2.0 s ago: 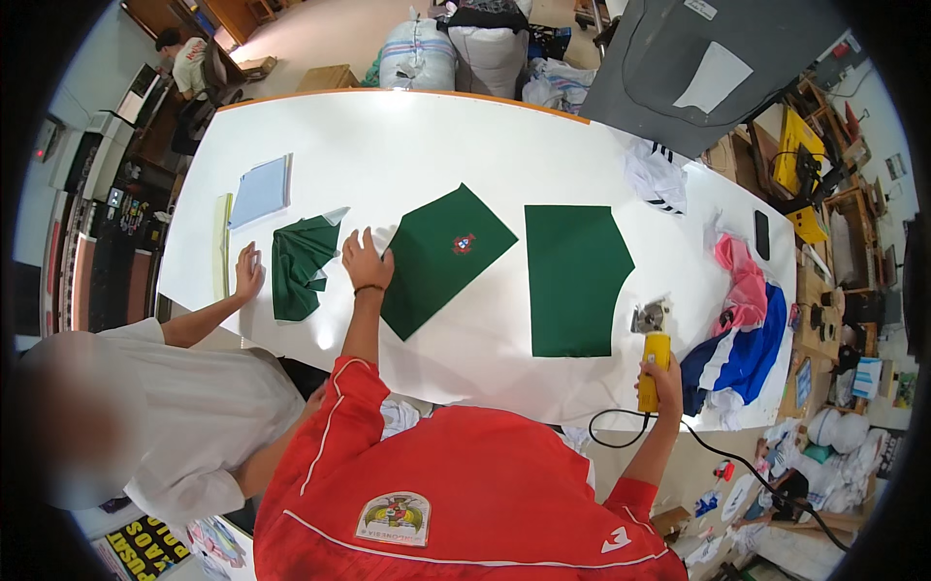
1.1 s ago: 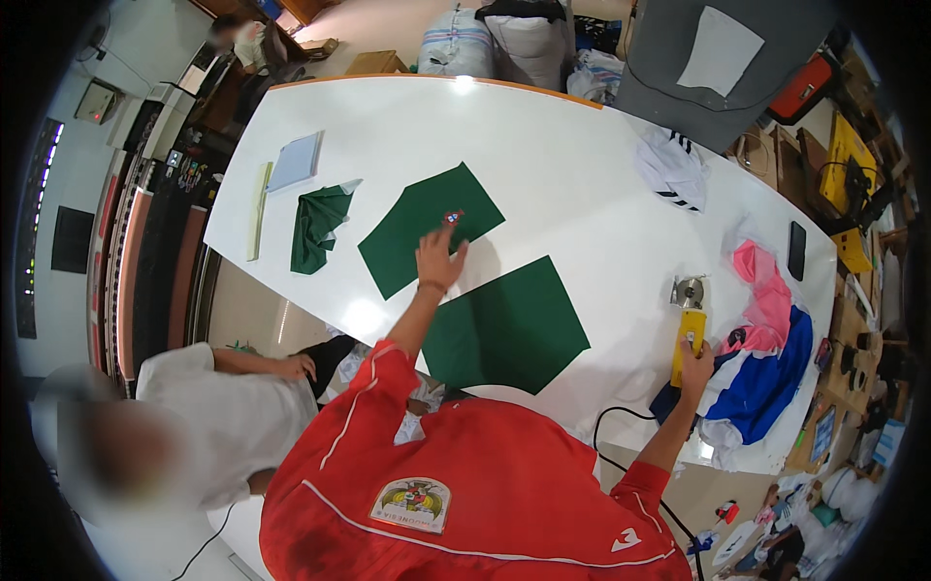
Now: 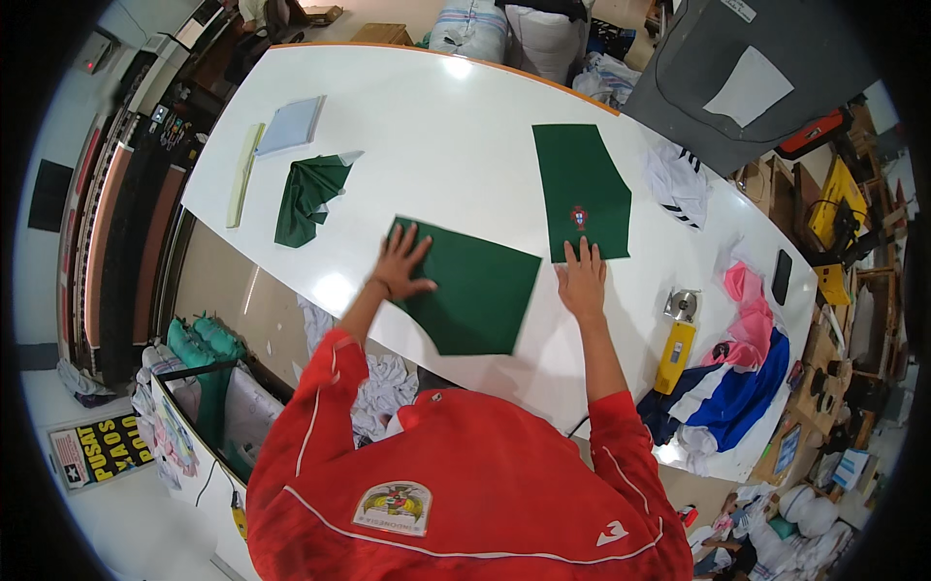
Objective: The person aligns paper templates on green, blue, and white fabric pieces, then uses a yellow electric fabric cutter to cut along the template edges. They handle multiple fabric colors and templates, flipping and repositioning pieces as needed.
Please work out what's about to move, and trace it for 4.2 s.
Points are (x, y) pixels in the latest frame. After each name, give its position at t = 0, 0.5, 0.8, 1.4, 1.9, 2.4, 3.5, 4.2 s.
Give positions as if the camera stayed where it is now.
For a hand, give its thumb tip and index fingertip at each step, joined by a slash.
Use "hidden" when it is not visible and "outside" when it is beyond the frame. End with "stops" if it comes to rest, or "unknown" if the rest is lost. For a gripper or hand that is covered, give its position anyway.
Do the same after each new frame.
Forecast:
green fabric panel with crest: (583, 192) (568, 274) (555, 305) (563, 310) (557, 316) (555, 310) (489, 287) (430, 260)
plain green fabric panel: (468, 288) (410, 232) (447, 253) (428, 250) stops
left hand: (434, 285)/(426, 235) (476, 246)/(467, 210) (456, 296)/(464, 253) (431, 282)/(435, 253) (485, 379)/(490, 369) (544, 405)/(550, 394) (421, 325)/(417, 315) (382, 311)/(385, 304)
right hand: (560, 267)/(570, 242) (502, 343)/(535, 325) (518, 364)/(541, 360) (571, 374)/(591, 382) (553, 386)/(562, 393) (608, 289)/(618, 289) (530, 196)/(532, 190) (472, 173)/(476, 173)

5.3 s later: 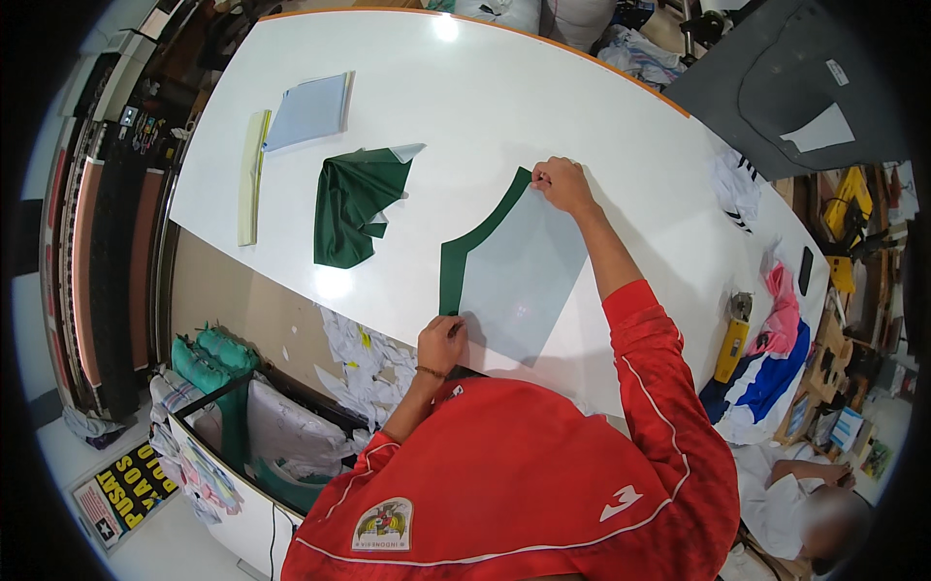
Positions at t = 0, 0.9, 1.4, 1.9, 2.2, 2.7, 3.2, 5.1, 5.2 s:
green fabric panel with crest: (521, 276) (517, 272) (519, 268) (527, 262) (525, 259) (593, 239) (607, 245) (577, 253) (576, 250)
plain green fabric panel: (500, 261) (500, 261) (500, 261) (500, 261) (513, 255) (585, 232) (605, 235) (575, 241) (573, 238)
left hand: (463, 328)/(461, 321) (455, 327)/(454, 321) (475, 335)/(475, 326) (528, 357)/(531, 346) (530, 358)/(533, 349) (523, 328)/(526, 309) (534, 238)/(523, 230) (535, 233)/(537, 219) (528, 228)/(528, 214)
right hand: (536, 185)/(539, 182) (527, 182)/(531, 177) (572, 178)/(573, 174) (602, 216)/(604, 202) (600, 215)/(605, 209) (673, 227)/(677, 225) (678, 249)/(690, 246) (610, 256)/(623, 248) (610, 248)/(623, 240)

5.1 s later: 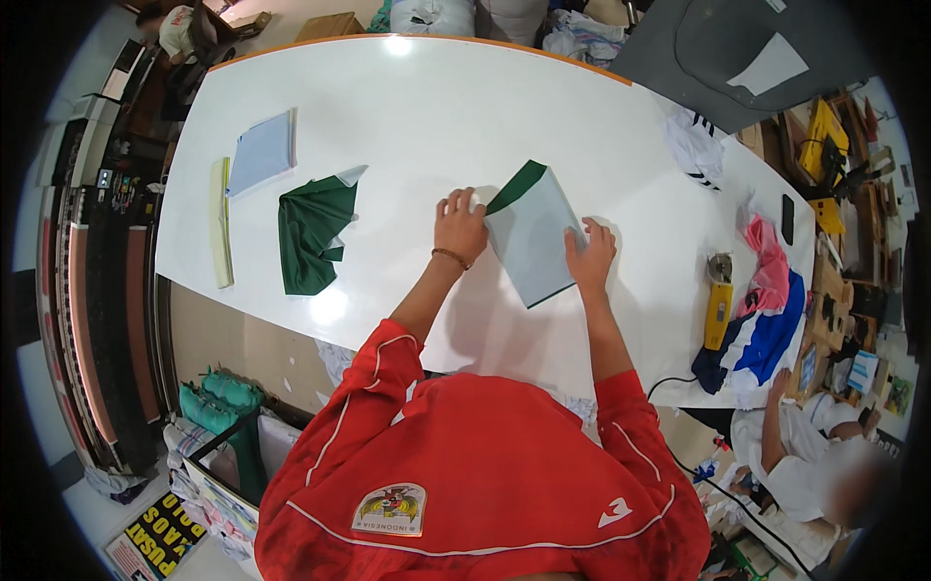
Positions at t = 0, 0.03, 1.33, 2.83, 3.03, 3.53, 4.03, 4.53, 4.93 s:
green fabric panel with crest: (535, 238) (534, 236) (591, 144) stops
plain green fabric panel: (529, 227) (528, 224) (587, 136) stops
large green fabric piece: (314, 231) (314, 231) (446, 287) (437, 241) (462, 248) (474, 271) (464, 260) (449, 256) (450, 263)
yellow electric fabric cutter: (717, 305) (717, 305) (717, 305) (717, 305) (717, 305) (717, 305) (718, 290) (706, 306) (572, 361)
left hand: (488, 226)/(488, 212) (480, 222)/(478, 208) (467, 336)/(468, 328) (422, 196)/(412, 163) (406, 242)/(375, 215) (449, 321)/(413, 282) (411, 219)/(391, 190) (409, 297)/(381, 266) (408, 318)/(386, 285)
right hand: (569, 236)/(582, 226) (568, 228)/(581, 218) (521, 260)/(523, 247) (498, 313)/(500, 313) (544, 279)/(555, 268) (562, 297)/(579, 268) (709, 292)/(727, 302) (693, 309)/(695, 308) (559, 373)/(573, 361)

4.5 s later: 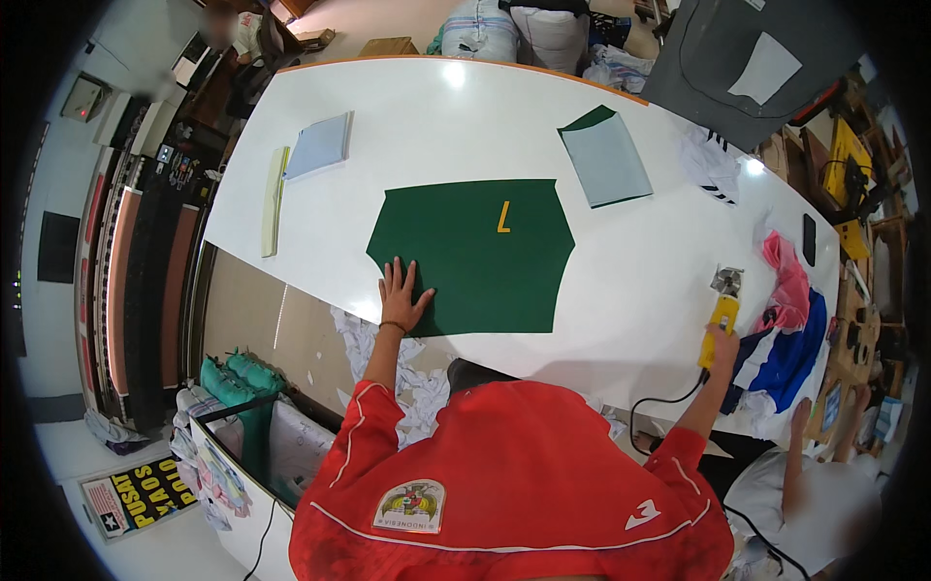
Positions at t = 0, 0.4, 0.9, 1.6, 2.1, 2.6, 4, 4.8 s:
yellow electric fabric cutter: (720, 318) (578, 358) (514, 385) (490, 380) (491, 374) (493, 365) (491, 309) (490, 276)
left hand: (432, 291)/(409, 260) (428, 308)/(412, 275) (395, 272)/(375, 248) stops
right hand: (709, 326)/(712, 327) (567, 375)/(582, 365) (503, 412)/(531, 398) (483, 400)/(511, 393) (483, 394)/(511, 388) (485, 384)/(512, 381) (485, 337)/(513, 332) (486, 296)/(514, 292)

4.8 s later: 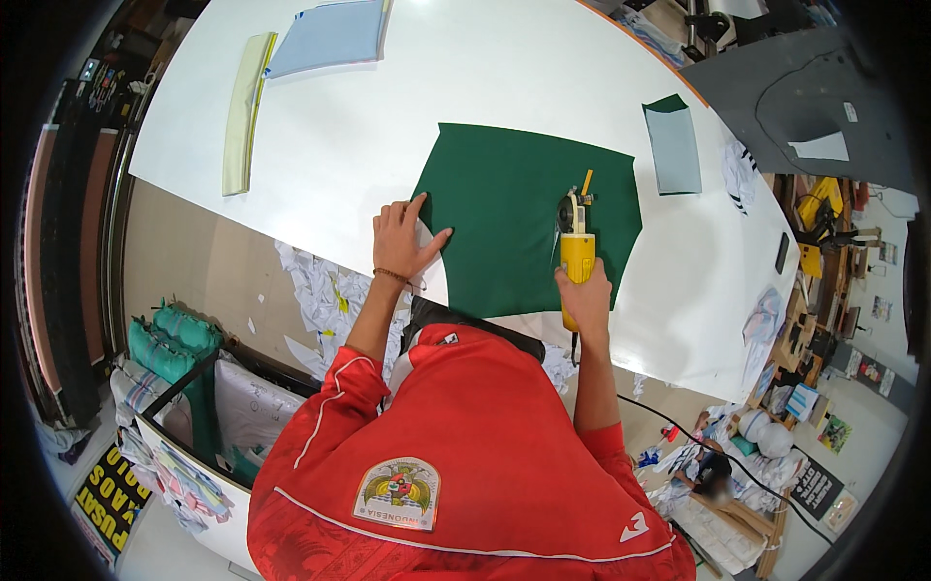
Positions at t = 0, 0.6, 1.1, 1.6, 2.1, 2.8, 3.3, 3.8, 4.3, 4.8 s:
large green fabric piece: (524, 218) (524, 218) (524, 218) (524, 218) (449, 174) (457, 172) (548, 135) (593, 124) stops
green fabric panel with yellow 7: hidden hidden (590, 229) (590, 229) (590, 229) (602, 225) (592, 226) (560, 250) (553, 258) (518, 207)
yellow electric fabric cutter: (577, 253) (582, 213) (585, 181) (619, 185) (680, 297) (712, 306) (724, 312) stops
left hand: (447, 232)/(422, 196) (447, 232)/(421, 197) (447, 234)/(423, 197) (444, 229)/(421, 192) (490, 151)/(485, 124) (566, 188)/(551, 146) (593, 167)/(579, 128) (569, 315)/(588, 288) (522, 284)/(511, 278) (512, 160)/(498, 150)
right hand: (561, 269)/(584, 267) (566, 224)/(589, 224) (570, 190)/(590, 192) (607, 189)/(611, 190) (679, 293)/(670, 294) (714, 299)/(705, 304) (685, 287)/(700, 284) (592, 297)/(589, 293) (567, 196)/(565, 187) (650, 138)/(650, 128)

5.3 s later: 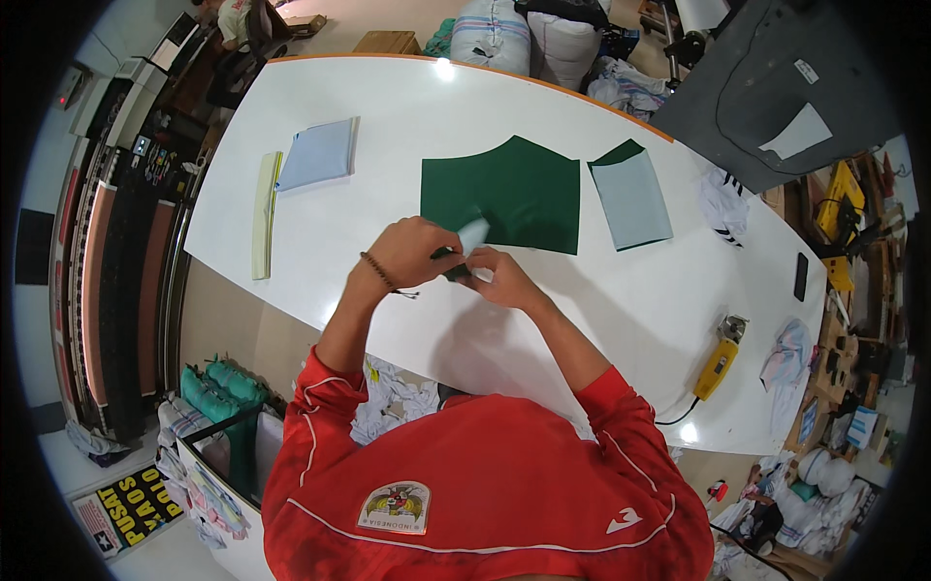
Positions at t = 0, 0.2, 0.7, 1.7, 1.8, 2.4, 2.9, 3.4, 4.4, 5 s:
large green fabric piece: (502, 196) (502, 196) (502, 196) (502, 196) (502, 196) (502, 196) (502, 196) (502, 196) (502, 196) (507, 260)
green fabric panel with yellow 7: (463, 250) (467, 285) (505, 287) (511, 255) (514, 258) (518, 203) (511, 233) (506, 258) (506, 261) (511, 267)
left hand: (454, 261)/(451, 255) (437, 268)/(433, 257) (455, 291)/(449, 279) (421, 275)/(427, 258) (429, 288)/(433, 271) (434, 187)/(431, 184) (429, 259)/(429, 251) (427, 283)/(426, 276) (419, 290)/(418, 283) (440, 292)/(429, 292)
right hand: (461, 283)/(460, 264) (497, 276)/(496, 273) (559, 296)/(562, 286) (600, 289)/(601, 279) (589, 302)/(589, 291) (609, 212)/(603, 207) (589, 277)/(591, 270) (579, 302)/(584, 294) (582, 308)/(587, 299) (577, 300)/(587, 304)

